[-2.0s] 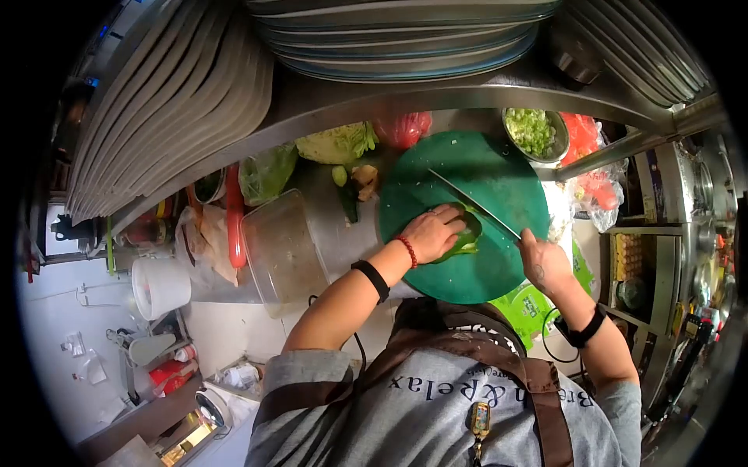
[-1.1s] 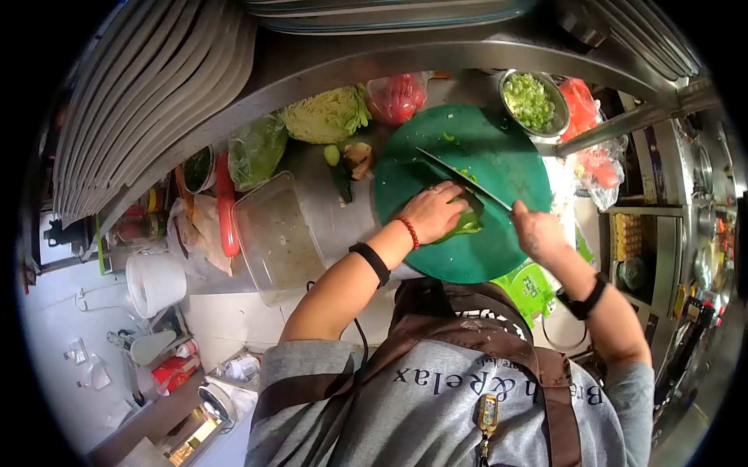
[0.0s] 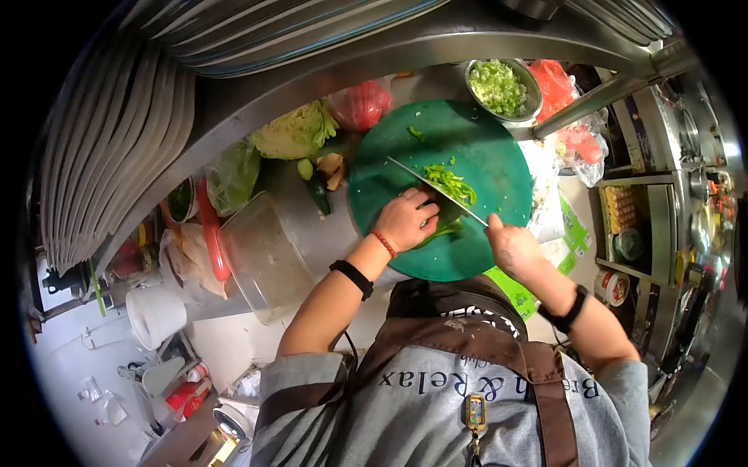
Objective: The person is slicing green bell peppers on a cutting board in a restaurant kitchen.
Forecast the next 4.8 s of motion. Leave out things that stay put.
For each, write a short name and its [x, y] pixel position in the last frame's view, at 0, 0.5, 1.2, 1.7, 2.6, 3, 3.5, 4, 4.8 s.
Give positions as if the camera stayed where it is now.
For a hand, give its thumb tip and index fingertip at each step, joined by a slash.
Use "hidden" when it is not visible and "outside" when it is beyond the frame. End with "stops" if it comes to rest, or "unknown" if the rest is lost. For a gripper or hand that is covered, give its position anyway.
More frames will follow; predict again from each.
steel cleaver: [437, 191] [431, 186] [442, 196] [429, 190] [428, 194] [422, 199] [419, 196] [413, 199] [409, 194]
cut green pepper: [445, 212] [443, 212] [442, 212] [441, 208] [430, 206] [433, 203] stops
left hand: [434, 220]/[436, 211] [433, 221]/[432, 214] [432, 219]/[430, 211] [431, 216]/[428, 212] [410, 222]/[411, 216] [408, 221]/[408, 217] stops
right hand: [489, 234]/[497, 229] [498, 230]/[495, 221] [494, 245]/[501, 238] [485, 235]/[487, 226] [483, 241]/[488, 233] [475, 245]/[477, 239] [475, 234]/[481, 227] [464, 245]/[466, 237] [466, 240]/[470, 231]

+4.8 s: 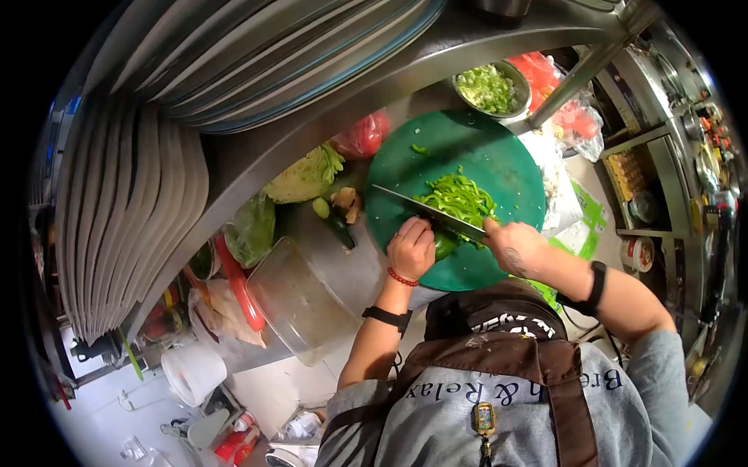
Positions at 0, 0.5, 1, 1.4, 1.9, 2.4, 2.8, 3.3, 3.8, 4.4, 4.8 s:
steel cleaver: [429, 212] [431, 219] [422, 218] [415, 219] [425, 220] [418, 218] [422, 219] [453, 193] [445, 198] [442, 206] [440, 207]
cut green pepper: [453, 214] [454, 215] [447, 218] [445, 216] [445, 217] [447, 215] [449, 215] [468, 210] [466, 204] [461, 208] [462, 210]
left hand: [431, 235]/[431, 237] [432, 238]/[431, 235] [430, 239]/[427, 239] [430, 239]/[425, 241] [429, 239]/[424, 239] [428, 238]/[424, 239] [428, 239]/[424, 240] [451, 209]/[438, 205] [453, 237]/[444, 222] stops
right hand: [493, 244]/[495, 235] [488, 256]/[487, 245] [478, 245]/[481, 237] [485, 245]/[483, 236] [478, 251]/[484, 243] [478, 246]/[487, 239] [479, 250]/[488, 239] [501, 222]/[507, 214] [498, 229]/[503, 222] stops

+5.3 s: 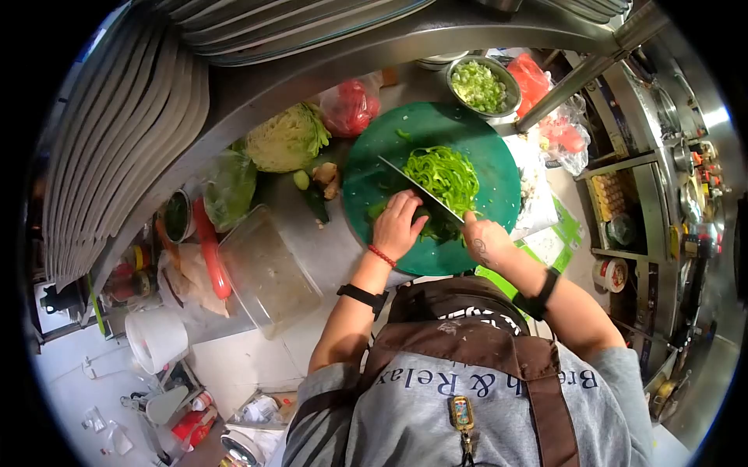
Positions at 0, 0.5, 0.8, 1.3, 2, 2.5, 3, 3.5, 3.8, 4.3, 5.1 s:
left hand: [424, 217]/[420, 204] [427, 228]/[430, 214] [425, 225]/[429, 213] [429, 223]/[431, 212] [424, 223]/[430, 207] [416, 230]/[415, 213] [416, 233]/[422, 214] [418, 234]/[424, 215] stops
right hand: [468, 233]/[471, 226] [484, 212]/[486, 207] [483, 208]/[483, 204] [476, 216]/[481, 211] [480, 214]/[483, 209] [474, 221]/[480, 216] [473, 220]/[479, 215] [475, 231]/[483, 224] [478, 232]/[485, 227] [472, 224]/[479, 218] [473, 238]/[479, 232]

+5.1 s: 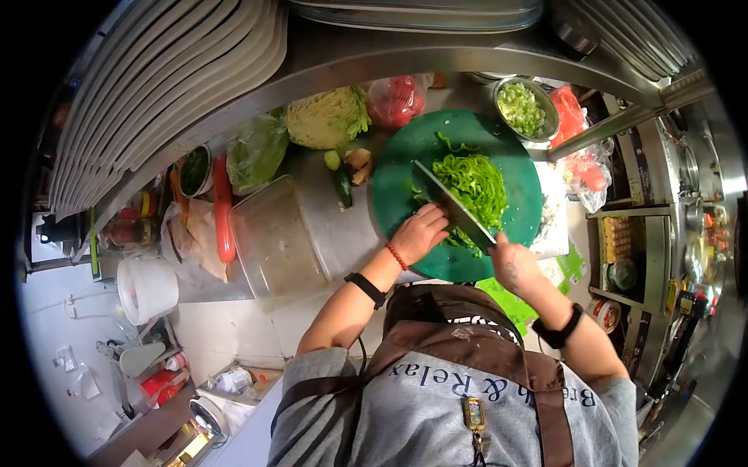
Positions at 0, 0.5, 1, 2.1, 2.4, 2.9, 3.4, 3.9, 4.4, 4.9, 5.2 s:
steel cleaver: [453, 207] [449, 192] [434, 200] [456, 185] [440, 192] [428, 205] [432, 204] [425, 206] [426, 216] [430, 215] [439, 209]
left hand: [445, 235]/[448, 222] [434, 235]/[436, 215] [433, 236]/[433, 227] [436, 220]/[431, 215] [432, 227]/[433, 220] [434, 228]/[437, 221] [430, 236]/[432, 228] [424, 235]/[430, 228] stops
right hand: [492, 251]/[499, 246] [494, 224]/[500, 221] [490, 241]/[492, 235] [496, 236]/[503, 230] [490, 233]/[495, 229] [478, 237]/[482, 232] [486, 245]/[488, 240] [481, 244]/[480, 237] [473, 250]/[478, 247] [479, 251]/[483, 246] [484, 242]/[491, 237]

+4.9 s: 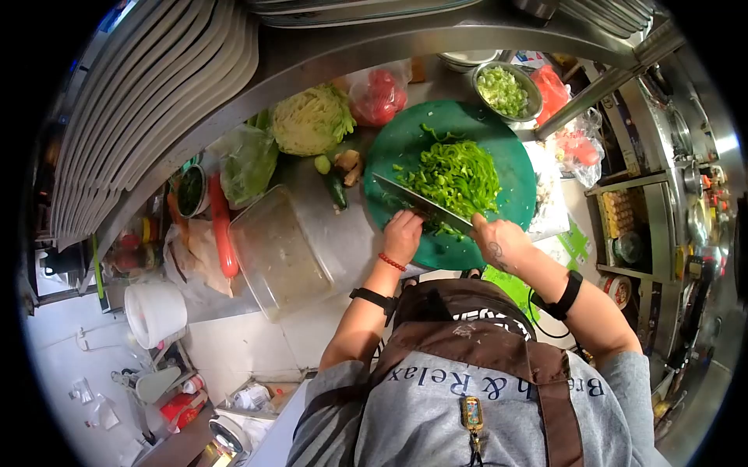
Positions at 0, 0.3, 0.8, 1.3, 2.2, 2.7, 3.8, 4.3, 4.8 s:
steel cleaver: [423, 204] [431, 197] [452, 182] [461, 192] [512, 195] [475, 215] [283, 255] [455, 228] [507, 174]
cut green pepper: [455, 183] [460, 183] [460, 183] [450, 169] [457, 182] [451, 181] [283, 231] [266, 241] [266, 241]
left hand: [419, 223]/[424, 218] [417, 221]/[421, 217] [358, 259]/[357, 254] [422, 203]/[425, 170] [455, 210]/[424, 180] [489, 225]/[451, 190] [300, 264]/[260, 240] [286, 205]/[270, 192] [462, 139]/[462, 127]
right hand: [476, 235]/[479, 229] [480, 224]/[486, 219] [503, 153]/[502, 148] [513, 158]/[501, 146] [511, 235]/[514, 248] [476, 252]/[480, 256] [303, 288]/[308, 288] [474, 285]/[477, 282] [511, 212]/[516, 215]

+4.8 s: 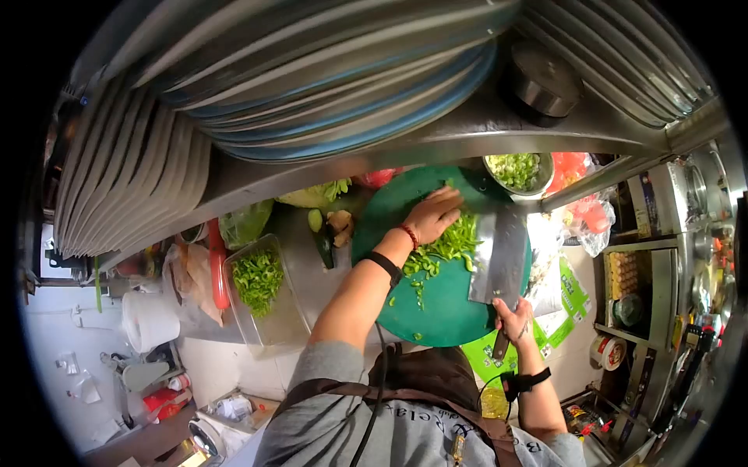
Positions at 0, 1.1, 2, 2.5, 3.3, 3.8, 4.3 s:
steel cleaver: [499, 257] [417, 269] [281, 325] [443, 274] [439, 259] [446, 260] [334, 277]
plastic bag of green peppers: [244, 222] [244, 222] [244, 222] [230, 215] [245, 214] [258, 216] [250, 214]
left hand: [457, 215]/[460, 199] [429, 276]/[398, 247] [273, 287]/[267, 273] [256, 207]/[249, 181] [235, 206]/[232, 191] [254, 240]/[232, 207] [241, 235]/[221, 219]
right hand: [496, 299]/[501, 301] [427, 321]/[435, 320] [325, 357]/[331, 355] [448, 312]/[452, 317] [438, 295]/[443, 313] [444, 295]/[446, 308] [283, 248]/[270, 226]

